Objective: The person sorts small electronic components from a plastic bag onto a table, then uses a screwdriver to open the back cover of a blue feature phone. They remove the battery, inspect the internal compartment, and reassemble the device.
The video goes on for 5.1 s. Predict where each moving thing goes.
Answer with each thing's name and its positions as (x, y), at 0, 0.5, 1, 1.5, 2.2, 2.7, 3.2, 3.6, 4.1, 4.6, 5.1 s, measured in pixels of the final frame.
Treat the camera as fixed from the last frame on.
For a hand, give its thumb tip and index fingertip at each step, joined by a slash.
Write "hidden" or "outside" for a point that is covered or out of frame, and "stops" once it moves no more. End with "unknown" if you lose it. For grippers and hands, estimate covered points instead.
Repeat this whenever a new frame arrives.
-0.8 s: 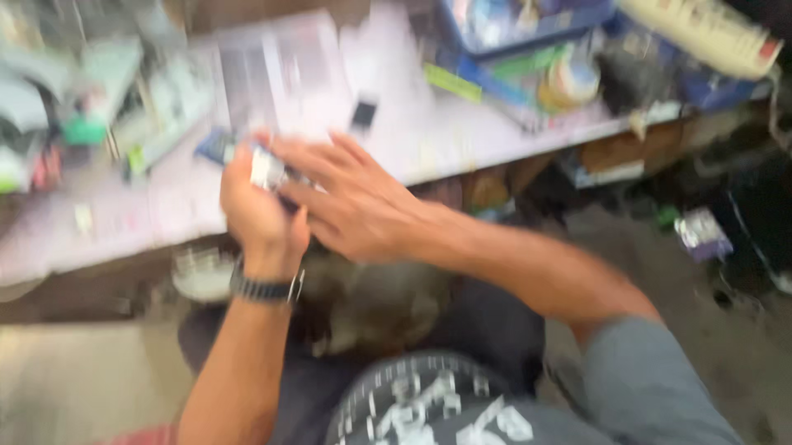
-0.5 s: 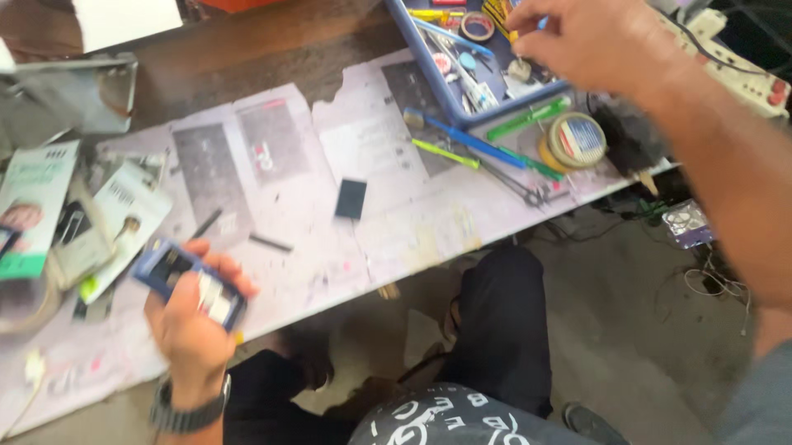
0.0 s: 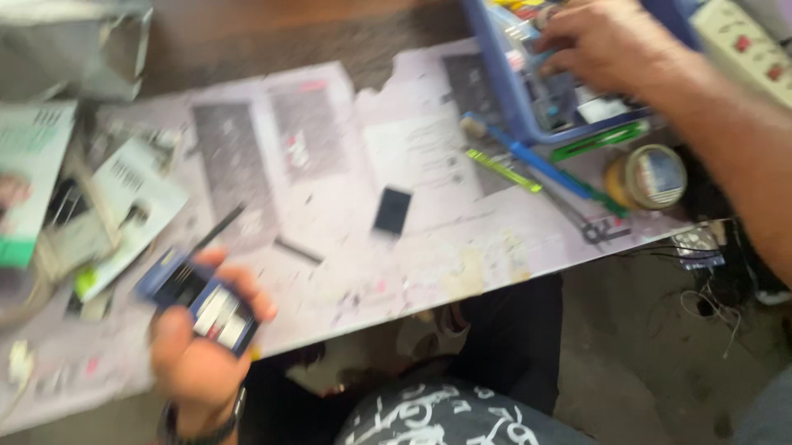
blue feature phone: (203, 303) (240, 281) (282, 270) (305, 302) (302, 299) (297, 291) (300, 291) (300, 269) (304, 266) (304, 268) (310, 274)
light blue plastic pry pick: (535, 49) (437, 246) (429, 250) (420, 255) stops
left hand: (173, 315)/(221, 259) (244, 286)/(246, 256) (287, 297)/(265, 249) (264, 311)/(252, 311) (277, 305)/(249, 310) (270, 294)/(256, 285) (277, 297)/(259, 298) (266, 277)/(253, 280) (284, 285)/(290, 278) (290, 292)/(301, 275) (318, 288)/(299, 275)
right hand: (543, 72)/(534, 49) (438, 255)/(432, 228) (318, 291)/(289, 253) (330, 312)/(310, 280) (325, 310)/(310, 281) (314, 307)/(302, 274) (312, 298)/(319, 273) (303, 278)/(315, 270) (307, 273)/(323, 266) (300, 274)/(317, 265) (324, 272)/(293, 246)

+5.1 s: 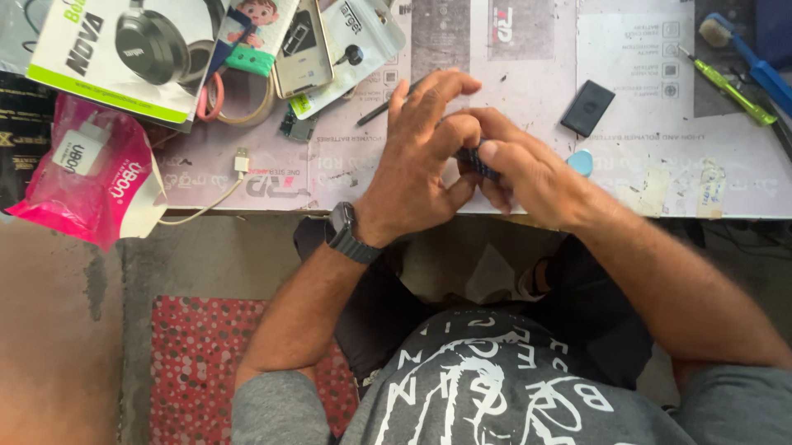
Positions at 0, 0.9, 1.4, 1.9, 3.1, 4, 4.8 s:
blue feature phone: (470, 151) (469, 153) (466, 136) (447, 134) (442, 126) stops
light blue plastic pry pick: (579, 163) hidden hidden hidden (554, 144) (448, 110) (439, 93)
left hand: (469, 170)/(469, 140) (466, 178)/(473, 153) (467, 188)/(447, 113) (465, 165)/(422, 71) (461, 155)/(399, 68) (470, 146)/(390, 63) (471, 147)/(389, 64)
right hand: (490, 147)/(454, 125) (492, 151)/(455, 118) (500, 171)/(466, 93) (490, 179)/(454, 102) (551, 156)/(551, 139) (452, 110)/(453, 95) (447, 92)/(449, 74)

